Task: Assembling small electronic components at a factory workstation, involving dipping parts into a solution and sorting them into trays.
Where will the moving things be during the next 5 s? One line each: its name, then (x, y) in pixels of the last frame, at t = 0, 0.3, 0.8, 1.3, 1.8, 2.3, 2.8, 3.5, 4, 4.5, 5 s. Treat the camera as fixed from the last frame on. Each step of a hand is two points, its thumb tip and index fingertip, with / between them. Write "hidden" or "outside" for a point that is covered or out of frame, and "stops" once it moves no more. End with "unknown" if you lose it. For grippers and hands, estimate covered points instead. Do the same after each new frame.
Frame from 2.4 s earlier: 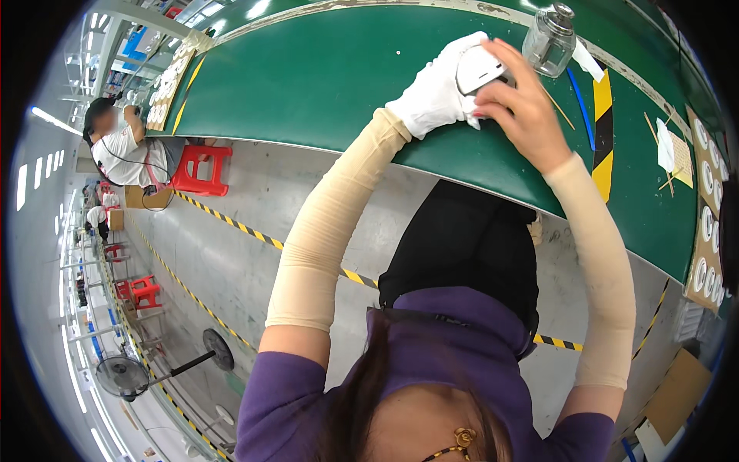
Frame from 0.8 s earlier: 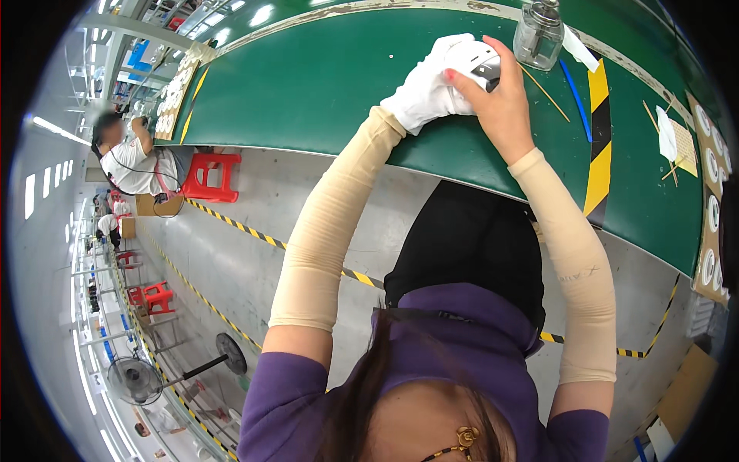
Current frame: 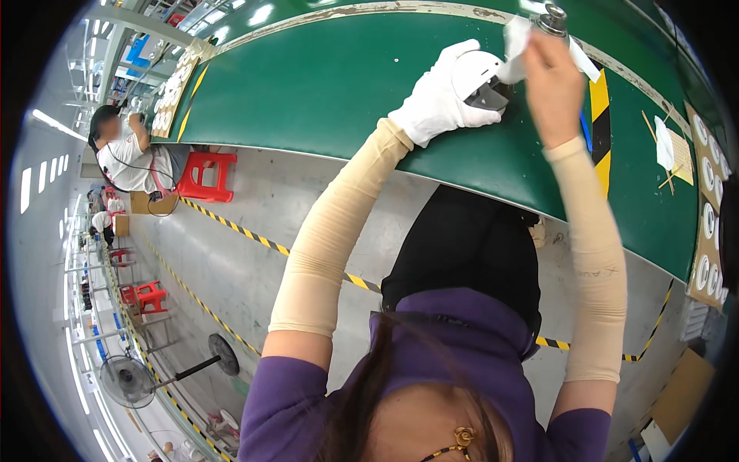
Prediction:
small crumpled white wipe: (515, 46) (532, 13) (476, 107) (468, 73) (478, 67) (486, 68) (503, 64) (541, 15) (477, 71) (470, 97) (511, 87)
left hand: (495, 119)/(486, 49) (497, 120)/(475, 45) (495, 119)/(479, 46) (493, 113)/(476, 48) (497, 117)/(471, 45) (501, 116)/(473, 48) (503, 120)/(476, 47) stops
right hand: (534, 39)/(531, 25) (545, 12)/(544, 1) (496, 90)/(498, 77) (475, 89)/(472, 53) (483, 81)/(481, 45) (483, 69)/(476, 50) (495, 53)/(488, 57) (551, 19)/(551, 11) (469, 82)/(482, 76) (468, 86)/(477, 83) (511, 68)/(510, 75)

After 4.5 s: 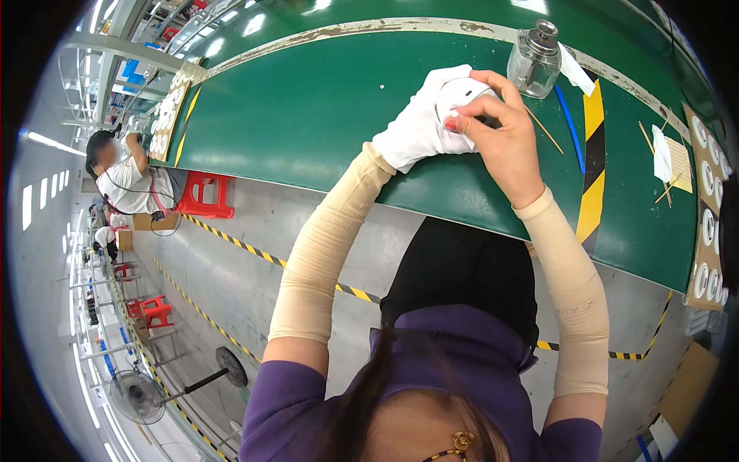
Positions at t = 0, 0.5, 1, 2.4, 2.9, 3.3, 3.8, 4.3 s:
small crumpled white wipe: (457, 129) (500, 115) (497, 98) (572, 191) (555, 229) (550, 221) (555, 222) (442, 269)
blue plastic pry tool: (572, 127) (572, 127) (572, 127) (529, 119) (249, 171) (254, 216) (264, 271) (264, 271)
left hand: (479, 149)/(466, 70) (482, 156)/(469, 73) (479, 150)/(463, 69) (459, 116)/(445, 62) (268, 151)/(273, 150) (195, 15)/(203, 19) (356, 148)/(357, 171) (351, 150)/(353, 175)
right hand: (456, 117)/(465, 114) (500, 95)/(499, 101) (490, 110)/(492, 111) (535, 133)/(535, 139) (545, 181)/(541, 174) (559, 188)/(557, 180) (565, 180)/(560, 170) (412, 246)/(410, 246)

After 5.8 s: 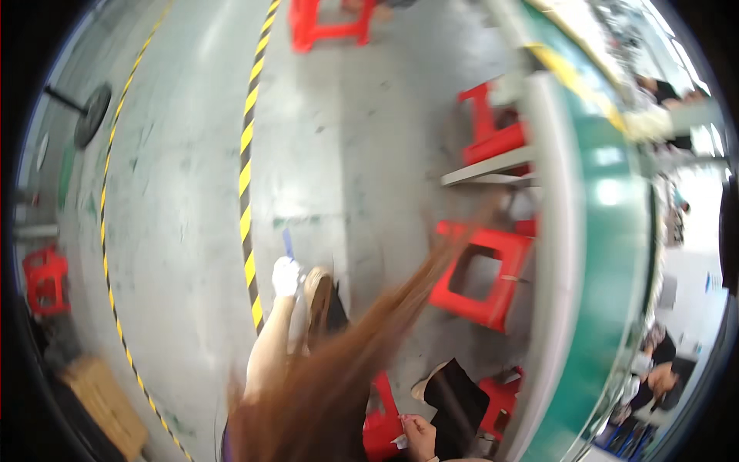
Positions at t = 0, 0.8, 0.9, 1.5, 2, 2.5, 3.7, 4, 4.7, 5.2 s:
small crumpled white wipe: (401, 441) outside outside outside outside outside outside outside outside outside
left hand: (298, 262)/(296, 262) (712, 238)/(705, 191) (664, 347)/(674, 311) outside outside outside outside outside outside outside
right hand: (401, 428)/(405, 414) outside outside outside outside outside outside outside outside outside

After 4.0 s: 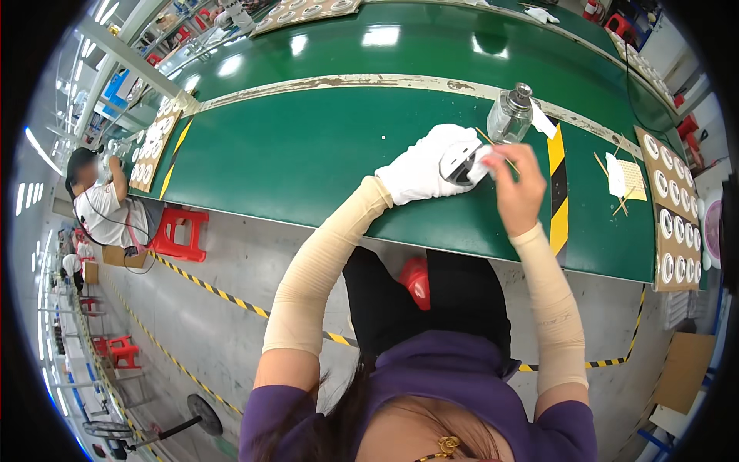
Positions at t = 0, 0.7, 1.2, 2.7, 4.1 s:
small crumpled white wipe: (480, 163) (471, 168) (479, 156) (472, 159) (528, 84)
left hand: (469, 194)/(468, 129) (471, 192)/(472, 141) (475, 193)/(478, 144) (468, 191)/(470, 141) (466, 194)/(462, 129)
right hand: (492, 155)/(496, 149) (489, 161)/(488, 158) (478, 173)/(478, 167) (465, 177)/(478, 133) (541, 93)/(541, 81)

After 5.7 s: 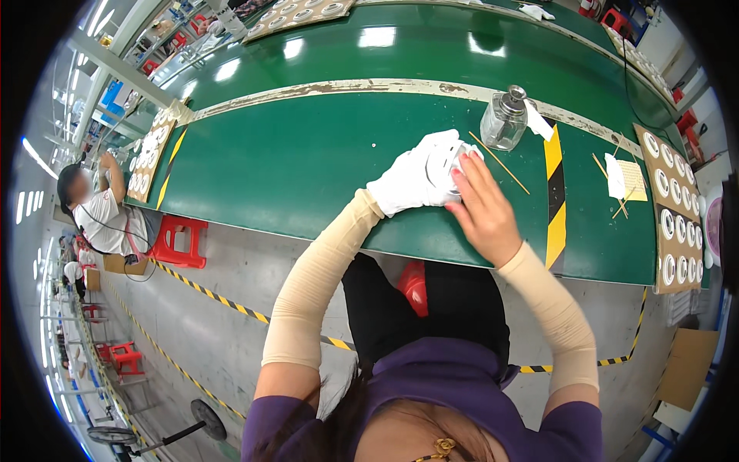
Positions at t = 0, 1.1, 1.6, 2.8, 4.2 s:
white dome camera unit: (454, 167) (456, 168) (458, 167) (432, 134) (291, 102)
small crumpled white wipe: (468, 156) (463, 175) hidden hidden hidden
white plastic ring base: hidden hidden hidden (459, 191) (378, 55)
left hand: (457, 199)/(452, 135) (459, 197)/(455, 139) (459, 194)/(453, 140) (373, 109)/(444, 120) (350, 118)/(309, 88)
right hand: (462, 190)/(459, 167) (455, 199)/(480, 164) (462, 193)/(481, 160) (464, 212)/(465, 195) (393, 62)/(399, 60)

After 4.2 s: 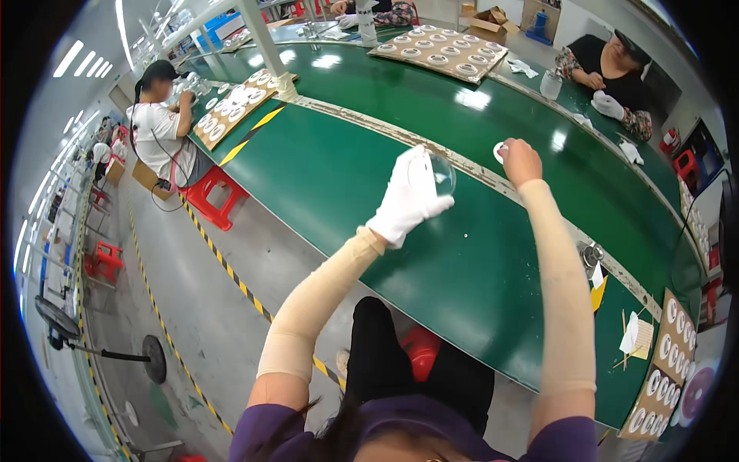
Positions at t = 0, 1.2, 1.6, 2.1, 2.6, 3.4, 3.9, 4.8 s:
white dome camera unit: (431, 173) (510, 134) stops
small crumpled white wipe: hidden (524, 369) (529, 348) hidden hidden hidden (623, 340) (623, 340)
thin wooden stick: (552, 293) (552, 293) (552, 293) (554, 304) (582, 325) (573, 307) (597, 329) (584, 312)
folded white cloth: (629, 334) (629, 334) (629, 334) (629, 334) (629, 334) (648, 326) (647, 294) (637, 254)
white cloth strip: (597, 276) (597, 276) (597, 276) (597, 276) (597, 276) (597, 276) (597, 276) (635, 265)
left hand: (457, 201)/(431, 151) (430, 134)/(415, 118) (420, 266)/(419, 255) (565, 297)/(580, 278) (575, 313)/(582, 311) (575, 311)/(578, 310) (576, 329)/(588, 324) (476, 288)/(482, 276)
right hand: (506, 160)/(510, 160) (526, 362)/(532, 359) (536, 355)/(541, 352) (555, 316)/(562, 316) (630, 339)/(634, 335) (649, 321)/(646, 316) (651, 281)/(645, 279) (646, 245)/(641, 244)

